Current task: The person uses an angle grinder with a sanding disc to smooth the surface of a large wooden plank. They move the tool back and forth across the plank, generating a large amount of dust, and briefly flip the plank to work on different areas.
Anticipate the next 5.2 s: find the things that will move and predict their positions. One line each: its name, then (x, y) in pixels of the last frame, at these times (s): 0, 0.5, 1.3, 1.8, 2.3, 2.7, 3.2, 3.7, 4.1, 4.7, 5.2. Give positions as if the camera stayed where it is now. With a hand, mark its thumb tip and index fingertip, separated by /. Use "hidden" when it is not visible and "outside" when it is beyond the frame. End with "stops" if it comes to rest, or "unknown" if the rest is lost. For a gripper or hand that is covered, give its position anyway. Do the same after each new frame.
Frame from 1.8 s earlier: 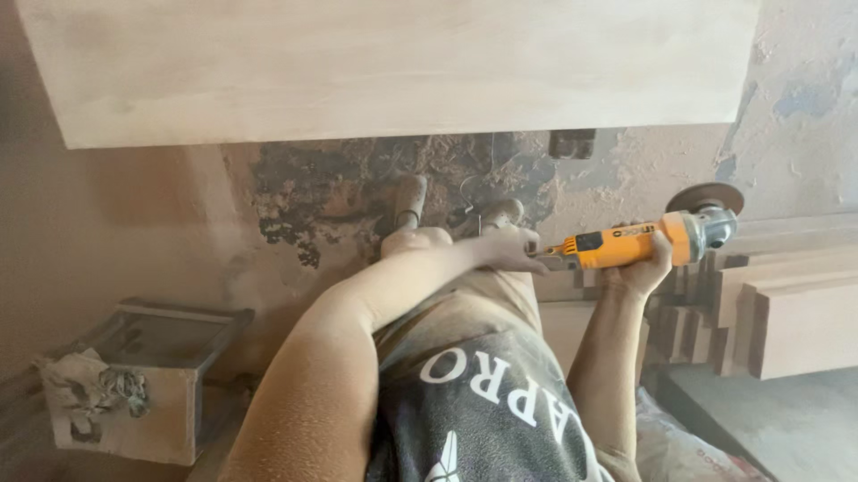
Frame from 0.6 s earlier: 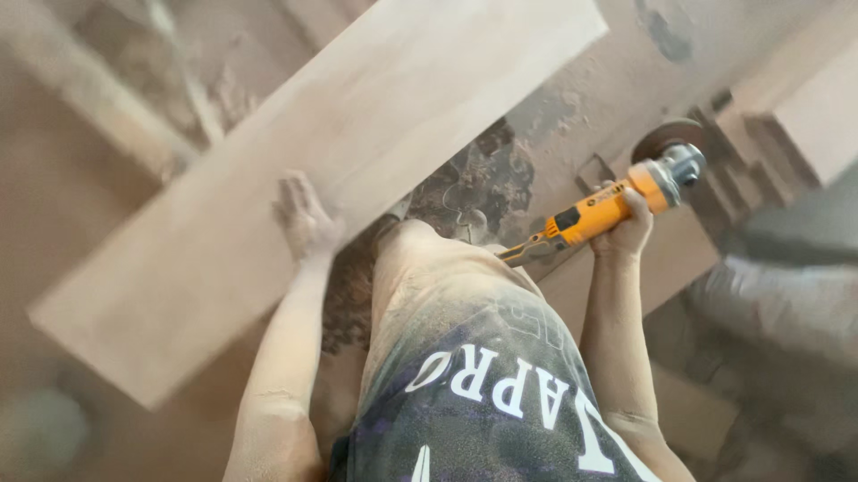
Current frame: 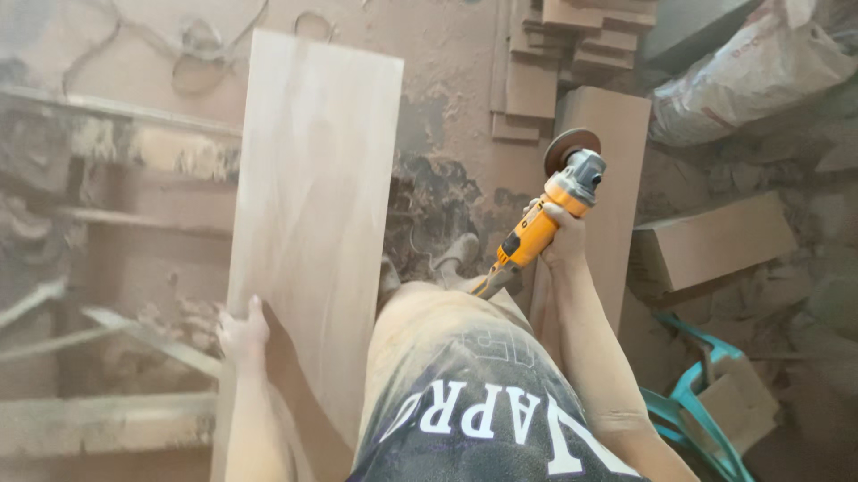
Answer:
orange angle grinder with sanding disc: (544, 221) (549, 193) (583, 158) (585, 153) (612, 149) (648, 126) (517, 169) (457, 186) (432, 163) (421, 178) (432, 188)
left hand: (258, 300)/(216, 309) (264, 294)/(218, 310) (554, 229)/(534, 220) (553, 230)/(519, 204) (558, 235)/(543, 249) (610, 207)/(603, 217) (515, 239)/(508, 247) (461, 231)/(456, 238) (443, 203)/(440, 208) (433, 219)/(427, 222) (458, 226)/(453, 227)
right hand: (546, 207)/(546, 191) (544, 188)/(543, 173) (585, 146)/(574, 139) (592, 139)/(577, 135) (625, 133)/(595, 130) (658, 115)/(622, 108) (561, 170)/(542, 189) (532, 227)/(519, 238) (507, 212)/(496, 221) (502, 219)/(495, 228) (486, 216)/(479, 225)

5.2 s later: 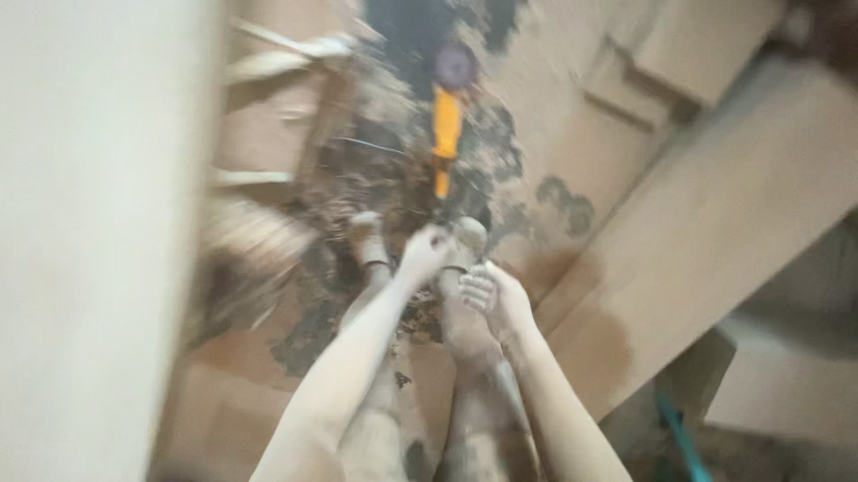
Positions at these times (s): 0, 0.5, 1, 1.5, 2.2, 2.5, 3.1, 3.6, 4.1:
large pale wooden plank: (94, 241) (94, 241) (137, 317) (143, 329) outside outside outside outside (634, 434)
left hand: (452, 240)/(445, 235) (70, 432)/(75, 418) outside/(20, 340) outside outside outside outside outside outside/(722, 480)
right hand: (490, 264)/(474, 269) (287, 351)/(288, 331) (196, 311)/(221, 285) (243, 377)/(236, 323) outside outside outside outside/(618, 467) outside/(548, 438)

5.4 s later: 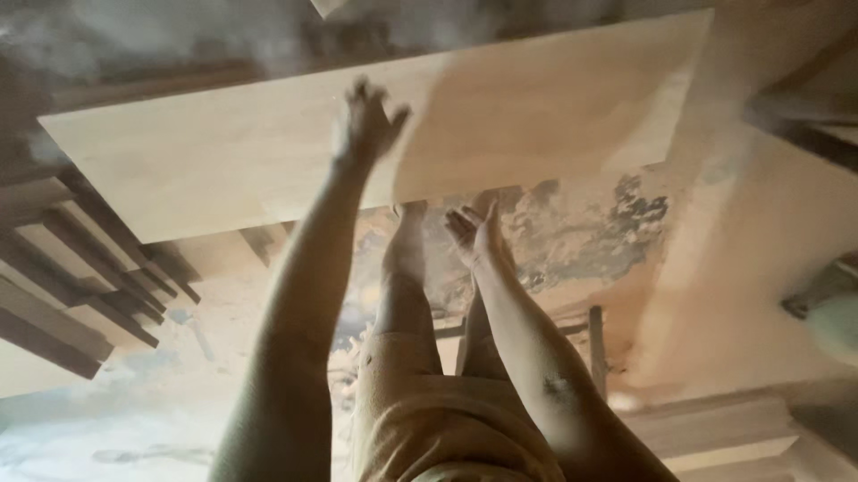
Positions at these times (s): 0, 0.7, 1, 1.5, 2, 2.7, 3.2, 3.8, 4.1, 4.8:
large pale wooden plank: (402, 131) (294, 134) stops
left hand: (409, 108)/(385, 91) outside/(548, 468) (430, 420)/(378, 408) outside/(392, 472) outside (351, 477)/(359, 461) outside (544, 397)/(556, 377) (525, 415)/(531, 397) (491, 412)/(501, 402)
right hand: (498, 203)/(462, 208) (475, 468)/(402, 443) outside (424, 302)/(429, 248) outside outside outside (341, 457)/(341, 433) (414, 385)/(424, 344) (312, 422)/(314, 384)

